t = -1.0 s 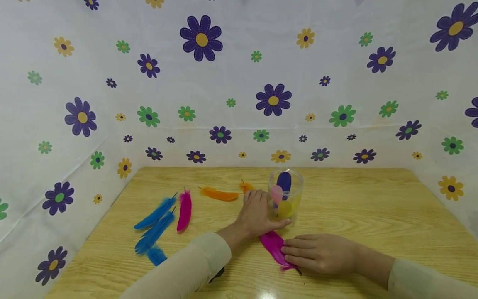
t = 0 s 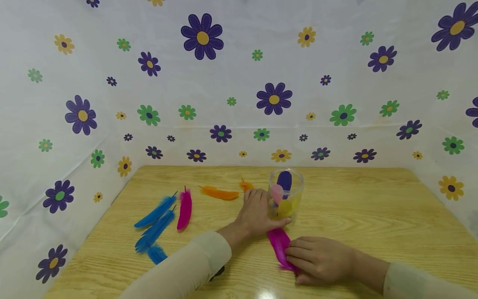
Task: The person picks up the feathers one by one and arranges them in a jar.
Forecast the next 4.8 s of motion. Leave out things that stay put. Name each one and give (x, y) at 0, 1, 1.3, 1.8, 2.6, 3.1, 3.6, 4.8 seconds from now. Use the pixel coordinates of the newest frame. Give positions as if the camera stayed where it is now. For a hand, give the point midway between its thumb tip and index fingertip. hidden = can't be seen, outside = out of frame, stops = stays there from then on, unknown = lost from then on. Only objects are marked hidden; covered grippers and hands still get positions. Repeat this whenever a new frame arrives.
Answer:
magenta feather: (282, 249) (283, 250) (286, 249) (288, 255) (299, 280) (293, 276) (286, 248) (279, 245)
right hand: (279, 262) (275, 259) (275, 262) (275, 264) (274, 259) (275, 253) (271, 239) (265, 236)

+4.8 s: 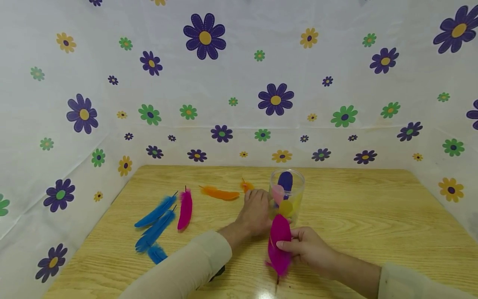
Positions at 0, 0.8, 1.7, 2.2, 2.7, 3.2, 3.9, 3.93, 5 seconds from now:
magenta feather: (280, 246) (281, 248) (287, 249) (285, 247) (282, 239) (281, 235) (283, 218) (283, 217) (300, 164)
right hand: (266, 236) (266, 236) (269, 232) (268, 230) (267, 223) (268, 221) (272, 205) (272, 205) (291, 157)

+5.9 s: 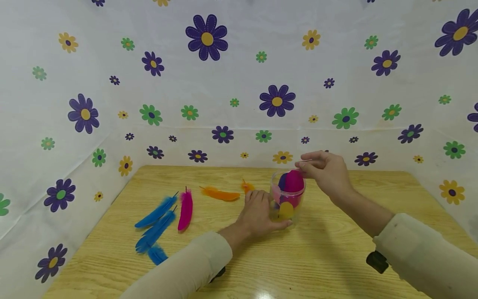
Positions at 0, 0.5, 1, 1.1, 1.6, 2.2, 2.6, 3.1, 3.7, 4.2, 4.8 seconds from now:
magenta feather: (294, 188) (297, 189) (298, 191) (298, 192) (298, 196) stops
right hand: (290, 160) (289, 161) (289, 166) (288, 168) (288, 173) (297, 166) (285, 187) (281, 199) stops

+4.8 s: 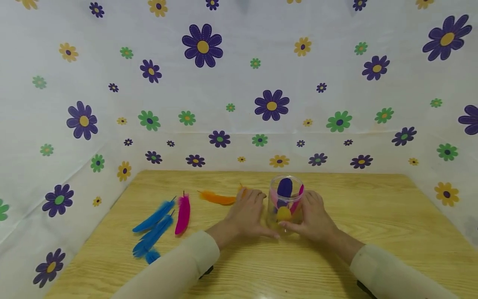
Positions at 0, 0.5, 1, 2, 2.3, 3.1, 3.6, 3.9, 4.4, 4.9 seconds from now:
orange feather: (246, 192) (246, 192) (246, 192) (246, 192) (246, 192) (253, 200) (253, 201) (255, 193) (258, 193) (255, 188)
left hand: (262, 210) (254, 201) (246, 194) (247, 198) (247, 197) (246, 199) (246, 199) (248, 192) (247, 195) (243, 185)

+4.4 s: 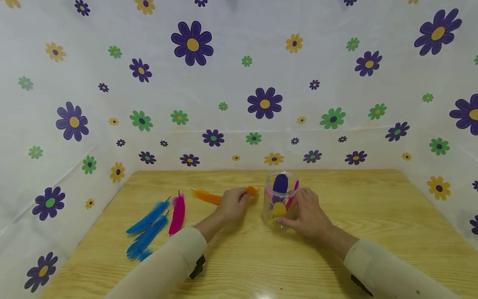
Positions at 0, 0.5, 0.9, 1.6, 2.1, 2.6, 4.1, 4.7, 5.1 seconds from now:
orange feather: (251, 192) (249, 187) (247, 183) (243, 170) (246, 158) (261, 167) (275, 186) stops
left hand: (242, 193) (238, 184) (234, 177) (232, 165) (234, 151) (248, 160) (229, 178) (224, 184) (217, 189)

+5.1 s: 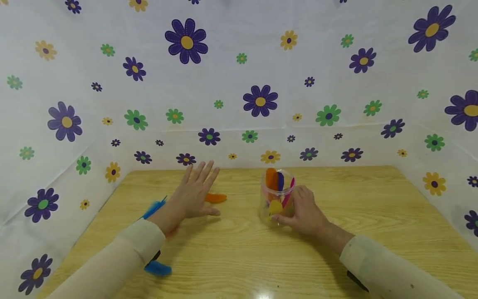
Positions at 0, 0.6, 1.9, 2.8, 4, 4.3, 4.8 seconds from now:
orange feather: (210, 198) (210, 198) (213, 195) (215, 190) (212, 185) (215, 188) (218, 188)
left hand: (214, 187) (213, 190) (209, 191) (204, 191) (203, 182) (207, 182) (208, 184)

